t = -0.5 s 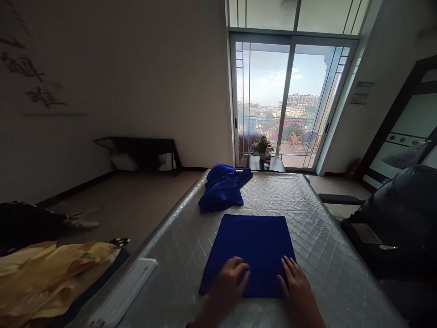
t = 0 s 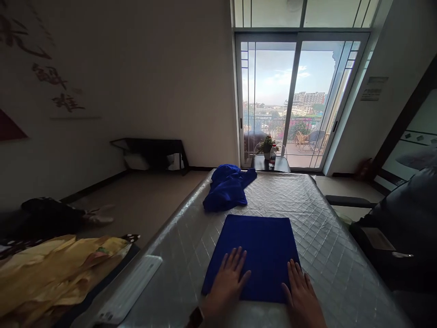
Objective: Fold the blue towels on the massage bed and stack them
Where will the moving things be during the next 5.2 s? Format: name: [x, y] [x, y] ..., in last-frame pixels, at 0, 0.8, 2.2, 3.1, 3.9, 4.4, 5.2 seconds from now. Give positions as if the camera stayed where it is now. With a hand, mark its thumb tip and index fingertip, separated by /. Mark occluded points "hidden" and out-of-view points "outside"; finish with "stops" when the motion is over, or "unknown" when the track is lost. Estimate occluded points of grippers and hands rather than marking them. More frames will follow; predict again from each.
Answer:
left hand: [250, 274]/[247, 254] [224, 275]/[213, 258] [232, 252]/[223, 237] [245, 226]/[240, 217] [236, 226]/[231, 216] [237, 225]/[230, 216] [231, 218]/[232, 214]
right hand: [283, 285]/[286, 266] [283, 278]/[286, 261] [279, 230]/[282, 220] [281, 230]/[283, 220] [280, 230]/[283, 220] [281, 231]/[283, 220] [290, 223]/[288, 220]

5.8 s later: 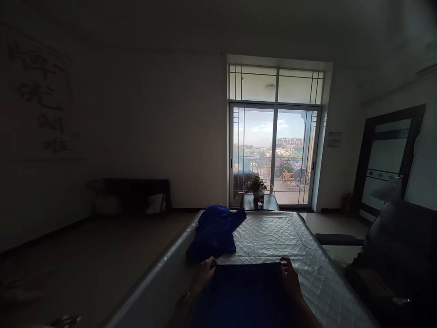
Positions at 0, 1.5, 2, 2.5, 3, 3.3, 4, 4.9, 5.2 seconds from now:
flat blue square towel: [247, 300] outside [242, 322] [243, 313] [241, 323] stops
left hand: [215, 267]/[219, 267] [153, 296]/[162, 290] [213, 273]/[212, 274] unknown

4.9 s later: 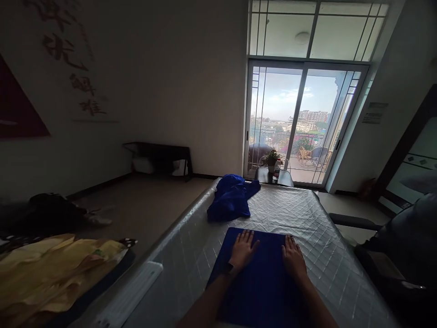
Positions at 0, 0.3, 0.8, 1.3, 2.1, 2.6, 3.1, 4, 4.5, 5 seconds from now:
left hand: [259, 243]/[254, 233] [243, 240]/[236, 230] [242, 239]/[235, 230] [284, 257]/[282, 246] [240, 248]/[234, 236] [264, 260]/[260, 244] [263, 269]/[261, 252] [278, 295]/[276, 268] [248, 298]/[248, 272] [227, 299]/[228, 272]
right hand: [284, 249]/[286, 238] [284, 249]/[286, 238] [283, 255]/[286, 243] [285, 257]/[286, 245] [285, 260]/[287, 247] [282, 277]/[286, 261] [283, 276]/[286, 261] [287, 311]/[287, 291] stops

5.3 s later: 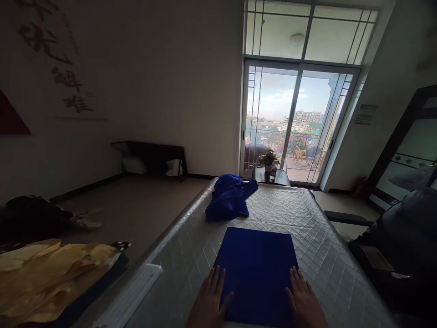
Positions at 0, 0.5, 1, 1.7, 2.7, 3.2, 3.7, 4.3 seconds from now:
left hand: [230, 296]/[227, 271] [275, 286]/[270, 264] [246, 271]/[241, 254] [232, 270]/[224, 254] [251, 248]/[246, 236] [236, 244]/[229, 234] [235, 245]/[231, 234] [282, 248]/[281, 237]
right hand: [287, 290]/[288, 272] [283, 287]/[283, 271] [285, 285]/[286, 268] [283, 258]/[285, 245] [281, 256]/[284, 244] [281, 253]/[284, 242] [281, 244]/[284, 234] [282, 246]/[283, 235]

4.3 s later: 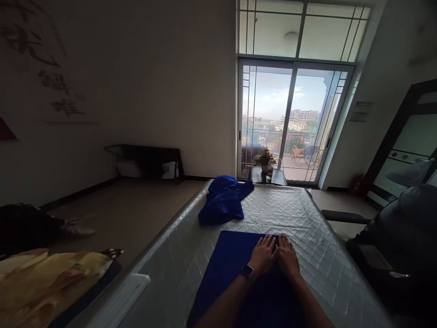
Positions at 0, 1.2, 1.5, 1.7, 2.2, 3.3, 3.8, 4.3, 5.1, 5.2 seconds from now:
left hand: [277, 251]/[276, 240] [256, 241]/[249, 231] [279, 252]/[277, 241] [259, 245]/[256, 235] [236, 241]/[230, 232] [234, 240]/[230, 230] [252, 243]/[245, 234] [267, 255]/[265, 242] [236, 250]/[233, 238] [236, 250]/[233, 238]

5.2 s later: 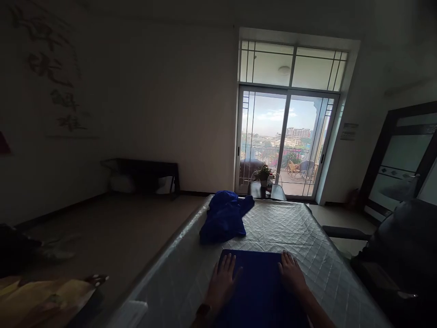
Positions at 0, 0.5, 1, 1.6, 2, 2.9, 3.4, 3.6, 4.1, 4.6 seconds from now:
left hand: [240, 270]/[236, 257] [240, 271]/[235, 257] [243, 269]/[237, 256] [269, 267]/[269, 256] [233, 265]/[242, 256] unknown
right hand: [281, 265]/[281, 254] [280, 260]/[282, 250] [281, 266]/[282, 254] [283, 266]/[281, 255] [282, 266]/[282, 254] [281, 269]/[283, 257] [282, 269]/[283, 258] [282, 268]/[283, 257] [282, 268]/[283, 257] [290, 256]/[286, 253]

